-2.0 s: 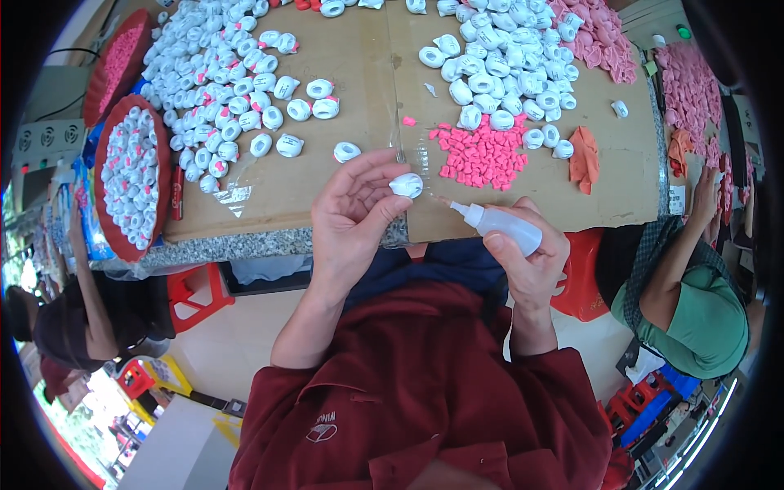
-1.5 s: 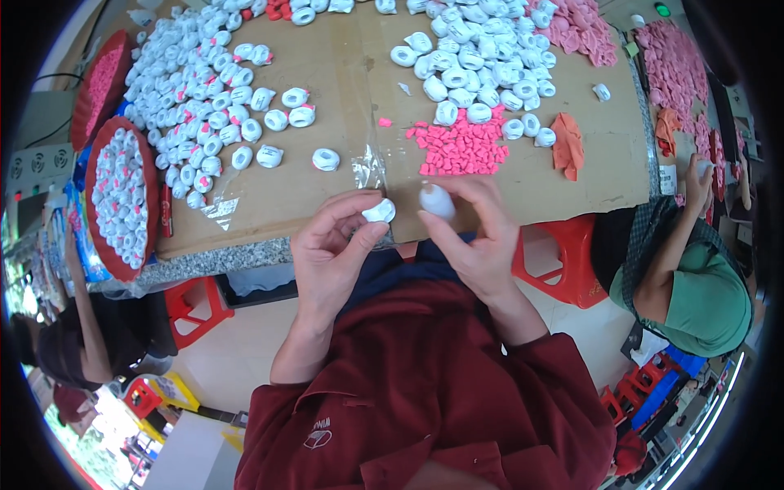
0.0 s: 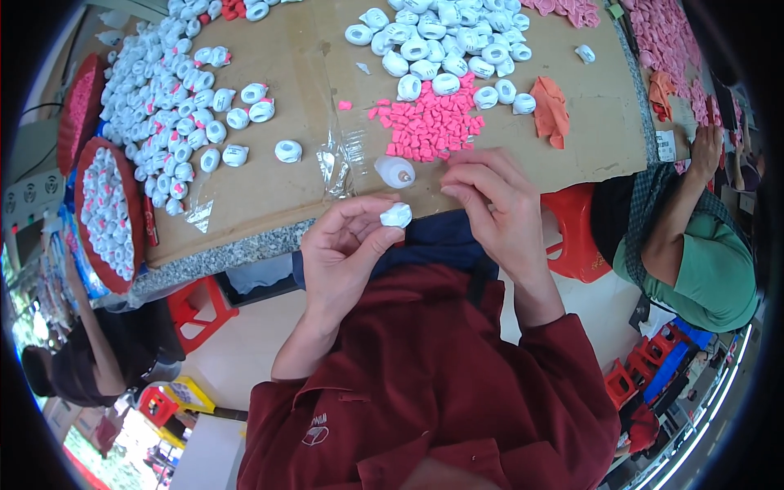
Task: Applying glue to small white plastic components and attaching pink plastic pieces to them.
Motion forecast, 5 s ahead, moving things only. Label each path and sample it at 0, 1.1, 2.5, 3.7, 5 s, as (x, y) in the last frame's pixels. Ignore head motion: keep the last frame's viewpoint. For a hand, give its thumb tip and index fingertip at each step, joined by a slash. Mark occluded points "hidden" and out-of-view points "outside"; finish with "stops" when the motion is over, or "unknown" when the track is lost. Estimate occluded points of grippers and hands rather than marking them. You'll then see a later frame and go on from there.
translucent glue bottle: (394, 171) (394, 171) (465, 201) (416, 185) (394, 176)
white plastic component: hidden hidden (353, 179) (348, 193) (404, 224)
left hand: (393, 231)/(385, 198) (401, 230)/(403, 208) (359, 196)/(352, 164) (351, 211)/(341, 179) (404, 234)/(399, 212)
right hand: (453, 187)/(452, 177) (419, 216)/(422, 209) (449, 215)/(447, 180) (410, 197)/(415, 164) (431, 221)/(429, 211)

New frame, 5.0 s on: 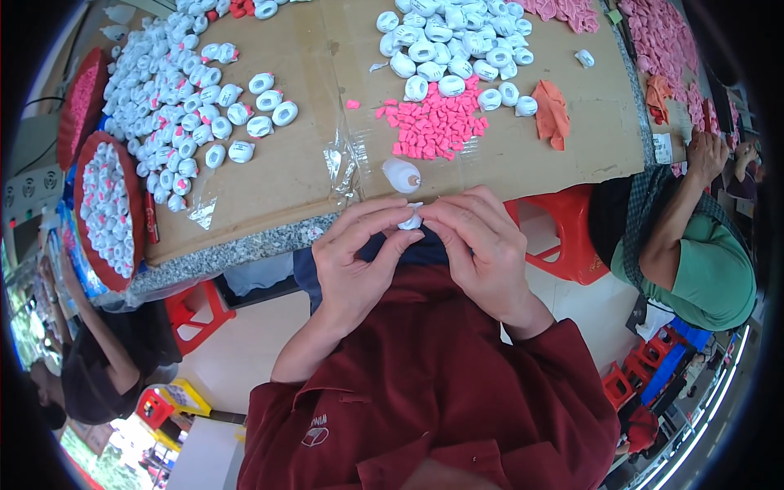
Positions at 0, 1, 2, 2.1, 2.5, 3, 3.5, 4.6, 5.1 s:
translucent glue bottle: (401, 175) (401, 175) (486, 200) (483, 206) (469, 203) (467, 206) (407, 180) stops
white plastic component: (410, 222) hidden (292, 133) stops
white plastic component: hidden hidden (368, 165) (360, 173) (368, 180) (364, 178) (363, 208) (411, 215) (416, 215)
left hand: (409, 232)/(405, 210) (339, 122)/(341, 100) (370, 183)/(361, 145) (366, 193)/(347, 145) (373, 195)/(341, 136) (371, 195)/(343, 145) (361, 227)/(354, 196) (413, 231)/(399, 205) (422, 229)/(411, 215)
right hand: (437, 219)/(435, 209) (408, 196)/(419, 159) (475, 212)/(483, 166) (462, 221)/(469, 176) (456, 216)/(455, 182) (456, 218)/(455, 183) (413, 201)/(422, 166) (446, 208)/(450, 199) (438, 217)/(433, 207)

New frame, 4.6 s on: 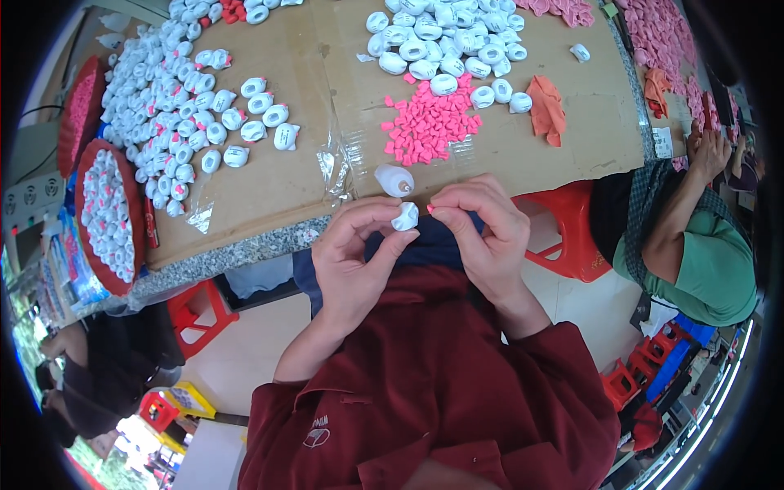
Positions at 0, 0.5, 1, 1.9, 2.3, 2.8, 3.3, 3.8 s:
translucent glue bottle: (394, 180) (394, 180) (394, 180) (394, 180) (394, 180) (394, 184) (400, 187) (419, 185)
white plastic component: (405, 217) (411, 217) (420, 232) (403, 227) (324, 185) hidden hidden hidden
left hand: (408, 233)/(393, 207) (417, 230)/(405, 217) (415, 246)/(414, 226) (401, 243)/(400, 218) (340, 191)/(329, 175) (264, 100)/(258, 79) (394, 55)/(401, 27) (343, 152)/(340, 121)
right hand: (440, 209)/(444, 200) (432, 218)/(427, 208) (426, 243)/(433, 221) (415, 238)/(419, 224) (422, 211)/(432, 183) (395, 196)/(401, 163) (396, 196)/(406, 168) (404, 196)/(415, 163)

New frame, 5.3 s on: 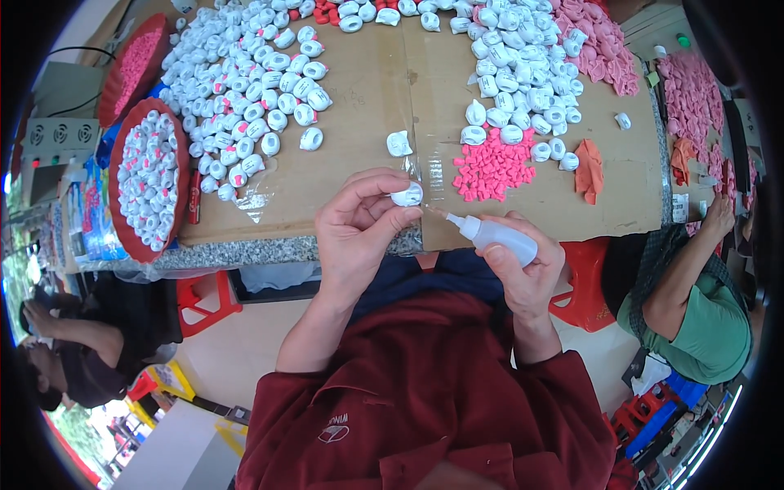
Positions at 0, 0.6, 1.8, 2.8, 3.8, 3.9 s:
translucent glue bottle: (502, 240) (507, 226) (454, 208) (454, 208) (478, 214) (486, 217)
white plastic component: (408, 194) (401, 210) (439, 251) (458, 256) (380, 179) (380, 179)
white plastic component: hidden (383, 186) (383, 186) (383, 186) (399, 182) (402, 183)
small pink plastic piece: hidden hidden (487, 205) (465, 255) hidden hidden
left hand: (412, 213)/(403, 183) (400, 233)/(394, 199) (433, 267)/(432, 240) (449, 271)/(451, 250) (396, 193)/(386, 167) (397, 194)/(389, 168)
right hand: (487, 245)/(485, 218) (492, 240)/(506, 201) (501, 213)/(502, 202) (478, 256)/(479, 243) (464, 224)/(483, 192) (468, 228)/(489, 194)

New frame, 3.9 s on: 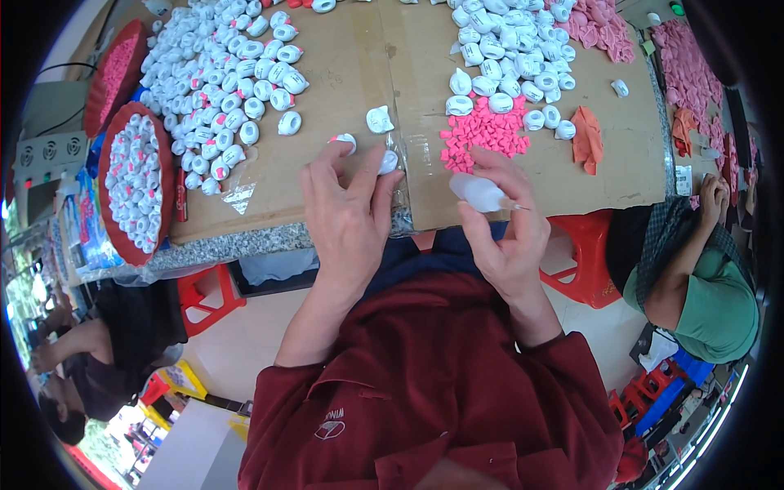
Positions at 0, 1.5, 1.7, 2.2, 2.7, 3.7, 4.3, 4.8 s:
translucent glue bottle: (478, 192) (485, 199) (446, 182) (444, 181) (444, 181) (444, 181) (485, 192) (506, 223)
white plastic component: (387, 162) (390, 197) (392, 207) (420, 219) (447, 224) (438, 228) (398, 173) (364, 129)
white plastic component: (380, 120) (380, 120) (380, 120) (380, 120) (380, 120) (380, 120) (394, 155) (406, 184)
left hand: (383, 173)/(373, 147) (393, 211)/(391, 179) (393, 225)/(388, 194) (415, 233)/(409, 202) (440, 238)/(436, 215) (432, 239)/(436, 218) (390, 145)/(394, 117) (405, 198)/(397, 166)
right hand: (460, 205)/(479, 168) (466, 211)/(477, 172) (444, 197)/(451, 166) (481, 201)/(480, 187) (470, 226)/(468, 219) (454, 233)/(460, 224) (468, 205)/(487, 167) (485, 237)/(497, 204)

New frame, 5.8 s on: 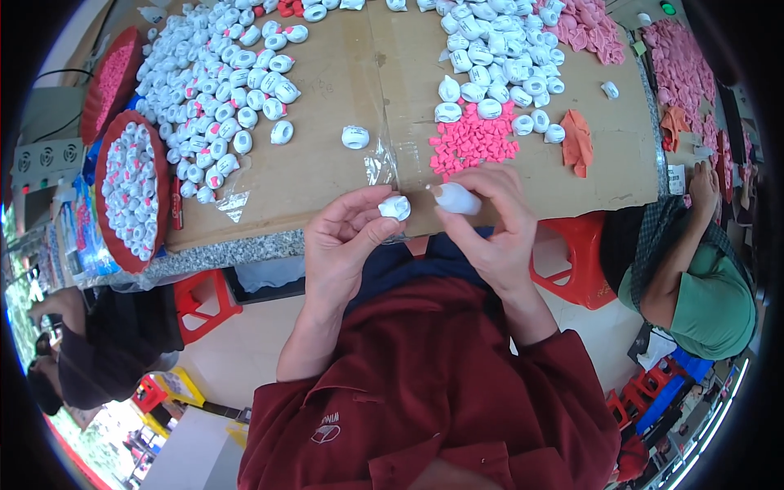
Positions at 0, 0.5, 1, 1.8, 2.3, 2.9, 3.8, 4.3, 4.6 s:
translucent glue bottle: (456, 198) (436, 191) (436, 191) (436, 191) (436, 191) (436, 191) (529, 194) (522, 234) (513, 230)
white plastic component: (394, 208) (410, 226) (433, 230) (441, 238) (442, 244) (395, 188) (330, 115) stops
white plastic component: hidden hidden hidden hidden hidden hidden (410, 128) (406, 183) (411, 185)
small pink plastic piece: hidden (485, 182) (459, 224) (455, 239) (452, 248) hidden hidden hidden hidden
left hand: (394, 223)/(386, 189) (406, 240)/(400, 210) (431, 247)/(425, 218) (439, 254)/(433, 230) (436, 257)/(436, 236) (363, 155)/(374, 136) (410, 135)/(412, 121) (391, 185)/(402, 162) (396, 191)/(402, 168)
right hand: (448, 211)/(459, 180) (506, 192)/(512, 178) (472, 231)/(470, 215) (469, 242)/(462, 224) (459, 249)/(462, 237) (440, 212)/(455, 180) (506, 205)/(518, 172) (493, 246)/(502, 206) (494, 242)/(496, 204)

